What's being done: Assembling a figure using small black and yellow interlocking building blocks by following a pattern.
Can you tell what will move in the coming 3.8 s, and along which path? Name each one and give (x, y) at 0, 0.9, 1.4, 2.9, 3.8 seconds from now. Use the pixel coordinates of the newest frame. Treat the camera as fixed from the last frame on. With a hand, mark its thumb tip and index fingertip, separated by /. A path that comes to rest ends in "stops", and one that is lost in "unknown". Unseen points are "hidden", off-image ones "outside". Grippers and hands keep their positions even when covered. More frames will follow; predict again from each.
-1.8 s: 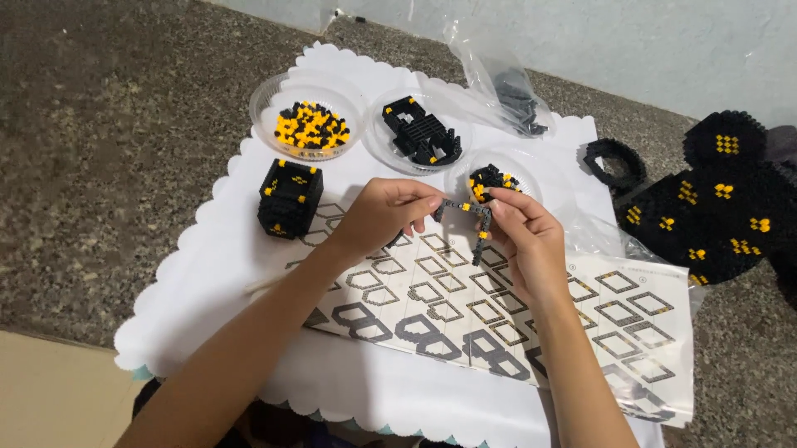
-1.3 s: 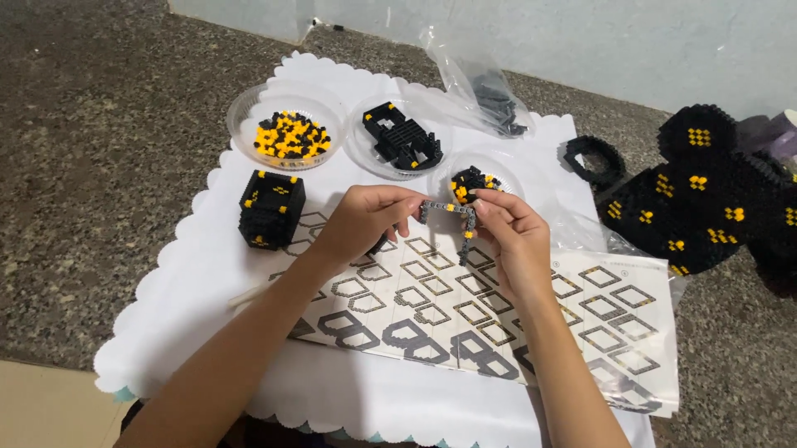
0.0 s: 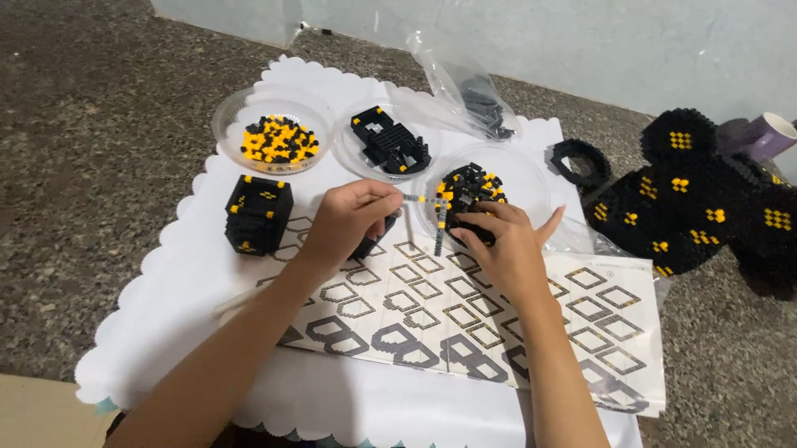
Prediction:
U-shaped black and yellow block frame: (426, 202) (436, 208) (432, 222) (439, 212) (462, 227)
left hand: (396, 200)/(400, 198) (409, 219)/(414, 211) (416, 223)/(426, 201) (407, 209)/(414, 203) (340, 157)/(345, 148)
right hand: (458, 230)/(456, 217) (445, 220)/(449, 216) (436, 230)/(433, 227) (444, 229)/(444, 195) (473, 212)/(458, 195)

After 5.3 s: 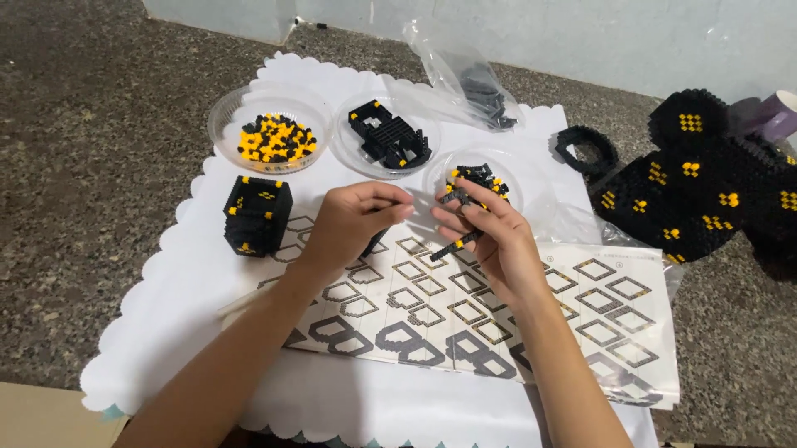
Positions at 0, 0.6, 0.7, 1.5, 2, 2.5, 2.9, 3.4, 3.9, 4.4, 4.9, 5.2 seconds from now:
U-shaped black and yellow block frame: (461, 227) (447, 232) (445, 230) (435, 231) (435, 231) (431, 231) (444, 229) (451, 239) (452, 237) (439, 237) (433, 252) (421, 256)
small white plastic hammer: (247, 301) (247, 301) (247, 301) (247, 301) (247, 301) (247, 301) (247, 301) (247, 301) (247, 301) (247, 301) (247, 301) (294, 272)
left hand: (408, 209)/(410, 197) (415, 215)/(424, 203) (418, 214)/(426, 203) (420, 212)/(425, 201) (420, 212)/(426, 204) (420, 210)/(423, 203) (423, 216)/(428, 204) (426, 222)/(429, 204) (427, 221)/(431, 205) (420, 211)/(423, 208) (390, 225)/(388, 213) (297, 270)/(286, 246)
right hand: (469, 210)/(457, 181) (452, 213)/(444, 196) (450, 212)/(444, 198) (446, 219)/(445, 209) (441, 219)/(436, 199) (438, 222)/(433, 198) (446, 217)/(441, 196) (449, 210)/(441, 203) (451, 209)/(444, 202) (441, 215)/(436, 209) (423, 233)/(423, 216) (400, 274)/(406, 226)

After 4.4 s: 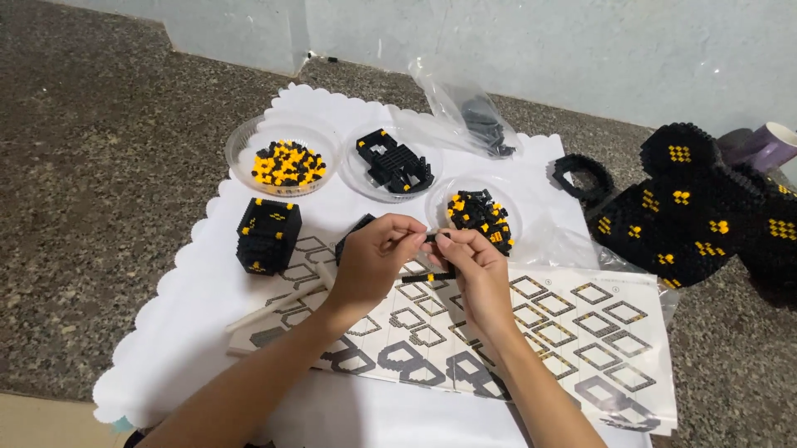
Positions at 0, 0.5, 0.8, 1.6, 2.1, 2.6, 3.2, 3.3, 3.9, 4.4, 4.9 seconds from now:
U-shaped black and yellow block frame: (441, 260) (435, 274) (423, 278) (413, 289) (417, 287) (414, 288) (417, 288) (416, 285) (434, 300) (428, 295) (414, 286)
small white plastic hammer: (280, 304) (280, 304) (308, 285) (377, 289) (400, 286) (389, 287) (410, 267) (413, 273) (448, 295) (433, 283) (397, 275)
left hand: (423, 235)/(426, 232) (394, 248)/(392, 236) (305, 289)/(295, 266) (365, 293)/(369, 294) (388, 287)/(390, 288) (368, 282)/(371, 300) (388, 270)/(388, 279) (398, 274)/(396, 281) (418, 307)/(419, 301) (415, 279)/(405, 295) (382, 285)/(384, 288)
right hand: (443, 239)/(438, 233) (426, 256)/(426, 239) (403, 295)/(410, 249) (413, 359)/(400, 257) (415, 353)/(397, 257) (420, 358)/(403, 259) (422, 354)/(419, 233) (423, 354)/(423, 230) (422, 359)/(421, 229) (422, 357)/(420, 230) (419, 353)/(419, 231)

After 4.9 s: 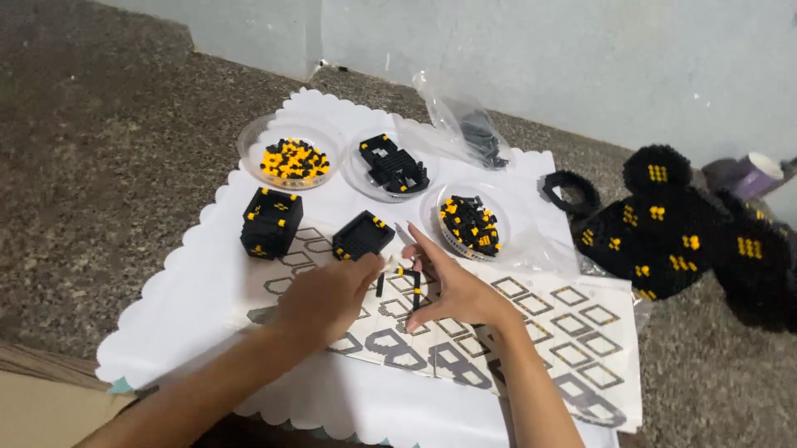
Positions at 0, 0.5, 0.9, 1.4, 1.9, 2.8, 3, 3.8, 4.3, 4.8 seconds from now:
U-shaped black and yellow block frame: (402, 275) (399, 276) (398, 276) (400, 277) (404, 276) (412, 205) (407, 195) (404, 196) stops
small white plastic hammer: (386, 256) (379, 273) (380, 263) (374, 283) (361, 277) hidden hidden hidden hidden hidden
left hand: (373, 271)/(374, 276) (362, 286)/(364, 286) (370, 267)/(358, 277) (363, 281)/(364, 285) (358, 272)/(361, 271) (385, 210)/(394, 199) (384, 204)/(388, 193) (384, 203)/(386, 193) (387, 206)/(390, 197) (385, 210)/(387, 199)
right hand: (403, 336)/(410, 226) (400, 336)/(403, 237) (399, 339)/(400, 243) (398, 340)/(398, 243) (399, 336)/(401, 244) (430, 253)/(460, 188) (473, 224)/(482, 211) (468, 241)/(468, 219) (466, 247)/(456, 230) (459, 242)/(454, 236)

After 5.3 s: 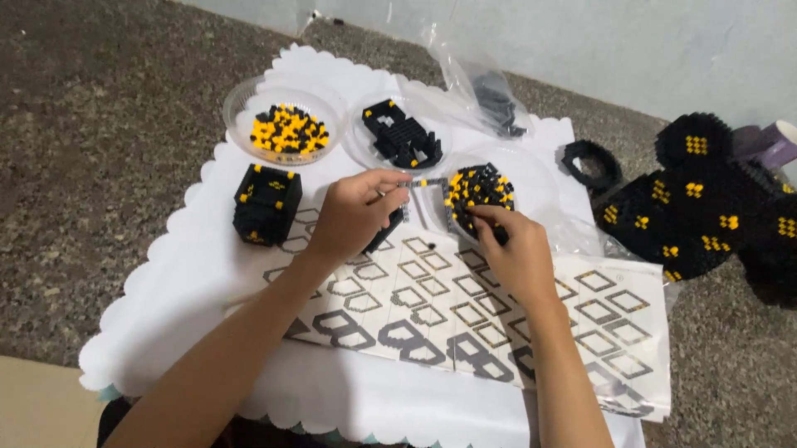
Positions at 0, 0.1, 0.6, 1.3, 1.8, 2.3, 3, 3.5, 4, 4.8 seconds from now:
U-shaped black and yellow block frame: (425, 184) (423, 183) (400, 139) (383, 128) (386, 136) (406, 155) (419, 170) (441, 210) (432, 213) (492, 190)
left hand: (401, 196)/(405, 183) (400, 194)/(406, 184) (374, 163)/(379, 148) (356, 150)/(360, 132) (360, 158)/(363, 142) (383, 170)/(386, 155) (396, 181)/(402, 172) (412, 208)/(424, 199) (423, 217)/(433, 206) (349, 303)/(348, 291)
right hand: (479, 223)/(471, 211) (477, 223)/(469, 214) (457, 228)/(453, 213) (430, 242)/(417, 236) (497, 213)/(503, 196) (492, 223)/(495, 206) (500, 209)/(492, 197) (462, 217)/(458, 204) (447, 224)/(435, 216) (516, 198)/(509, 182)

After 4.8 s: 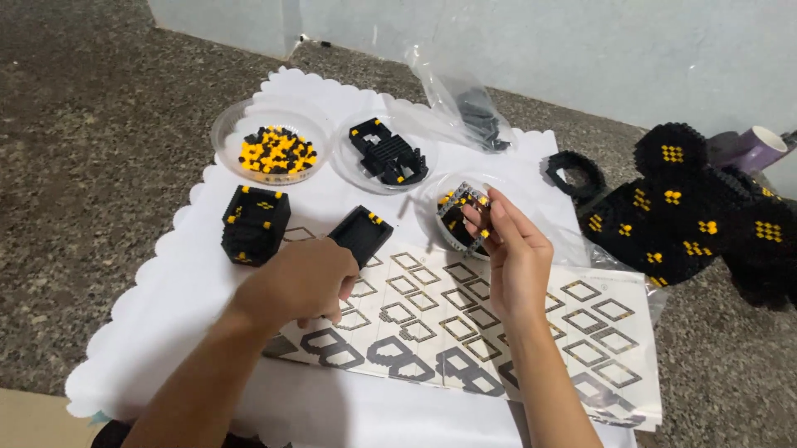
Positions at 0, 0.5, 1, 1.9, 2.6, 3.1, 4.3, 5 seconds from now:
U-shaped black and yellow block frame: (474, 203) (470, 204) (469, 206) (454, 224) (448, 223) (439, 226) (446, 251) (446, 251)
left hand: (338, 319)/(336, 307) (340, 296)/(348, 298) (352, 274)/(356, 272) (402, 245)/(403, 248) (400, 215)/(411, 205) (402, 216)/(410, 204) (420, 236)/(423, 226) (416, 235)/(420, 226)
right hand: (497, 211)/(490, 195) (500, 211)/(489, 193) (498, 216)/(487, 200) (470, 218)/(456, 214) (466, 230)/(451, 207) (451, 235)/(442, 216) (446, 231)/(432, 226) (447, 233)/(434, 227)

